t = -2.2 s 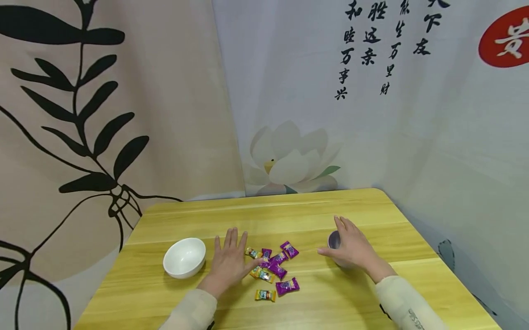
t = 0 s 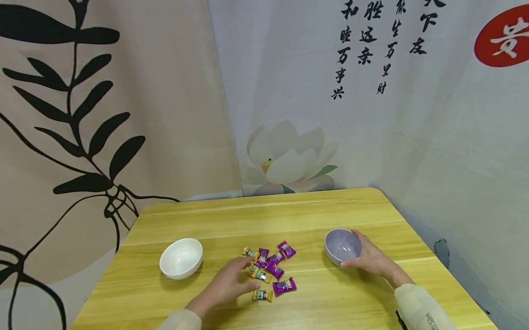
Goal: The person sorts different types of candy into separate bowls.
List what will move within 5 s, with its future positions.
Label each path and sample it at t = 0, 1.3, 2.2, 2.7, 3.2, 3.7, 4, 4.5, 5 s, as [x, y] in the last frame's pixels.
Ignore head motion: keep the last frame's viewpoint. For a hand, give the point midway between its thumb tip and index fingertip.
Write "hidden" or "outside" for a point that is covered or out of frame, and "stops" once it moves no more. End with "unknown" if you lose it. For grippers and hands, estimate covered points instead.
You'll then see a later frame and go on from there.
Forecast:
yellow wrapped candy: [262, 295] [264, 295] [275, 266] [296, 247] [326, 239] [340, 236] [345, 242] [341, 257] [341, 257]
left hand: [252, 269] [257, 296] [269, 268] [293, 249] [320, 242] [334, 240] [338, 242] [330, 238] [297, 236]

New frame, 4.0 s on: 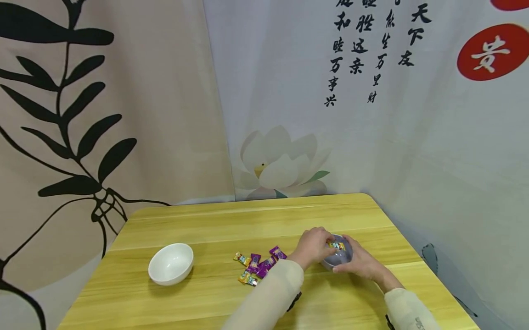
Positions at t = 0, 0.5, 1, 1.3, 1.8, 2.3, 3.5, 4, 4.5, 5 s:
yellow wrapped candy: [336, 246] [333, 261] stops
yellow wrapped candy: [253, 280] [253, 280] [253, 280] [253, 280] [253, 280] [253, 280] [253, 282] [254, 281] [250, 280] [261, 266]
left hand: [330, 246] [322, 242] [290, 240] [271, 248] [247, 270] [245, 279] [250, 283] [250, 283] [246, 281] [256, 268]

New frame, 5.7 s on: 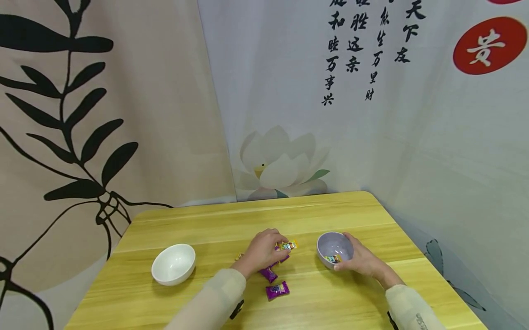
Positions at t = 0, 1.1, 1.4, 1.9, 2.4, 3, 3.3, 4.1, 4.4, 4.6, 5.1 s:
yellow wrapped candy: [286, 247] [327, 237] [335, 247] [334, 254] stops
left hand: [285, 247] [322, 239] [328, 241] [309, 238] [277, 242] [240, 264] [238, 270] [239, 274] stops

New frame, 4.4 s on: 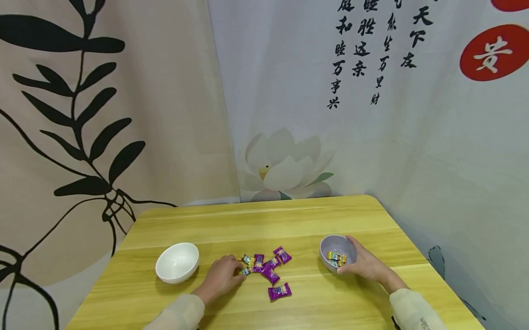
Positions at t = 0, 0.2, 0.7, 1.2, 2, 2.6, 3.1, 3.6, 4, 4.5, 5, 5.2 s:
yellow wrapped candy: [246, 271] [245, 271] [244, 272] [241, 268] [257, 254] [284, 245] [310, 241] [331, 243] [332, 250] [334, 258] stops
left hand: [240, 274] [239, 274] [238, 274] [234, 270] [251, 256] [279, 248] [305, 243] [324, 245] [333, 248] [307, 241] [271, 237] [257, 241]

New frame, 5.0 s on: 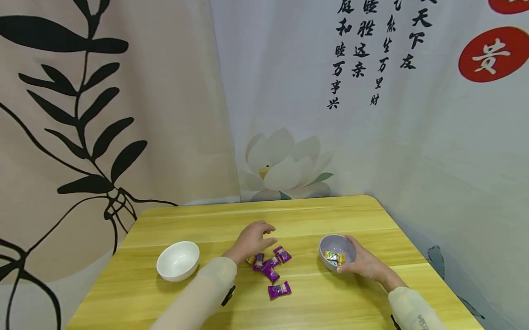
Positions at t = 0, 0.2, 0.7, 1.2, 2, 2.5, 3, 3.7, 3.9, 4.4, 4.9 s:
yellow wrapped candy: [250, 260] [250, 260] [247, 259] [247, 259] [245, 260] [242, 260] [245, 253] [262, 243] [267, 240] [288, 237] [311, 238]
left hand: [271, 236] [258, 239] [243, 255] [242, 259] [238, 262] [239, 261] [243, 254] [258, 246] [264, 245] [285, 241] [307, 241]

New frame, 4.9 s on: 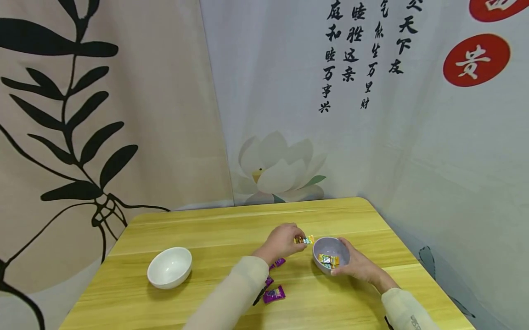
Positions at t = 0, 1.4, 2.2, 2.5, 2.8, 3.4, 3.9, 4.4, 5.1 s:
yellow wrapped candy: [305, 240] [330, 260] hidden hidden hidden hidden hidden hidden hidden
left hand: [301, 243] [301, 235] [221, 233] [189, 242] [167, 257] [164, 267] stops
right hand: [330, 253] [330, 252] [331, 252] [331, 252] [330, 253] [330, 252] [331, 252] [332, 234] [275, 266]

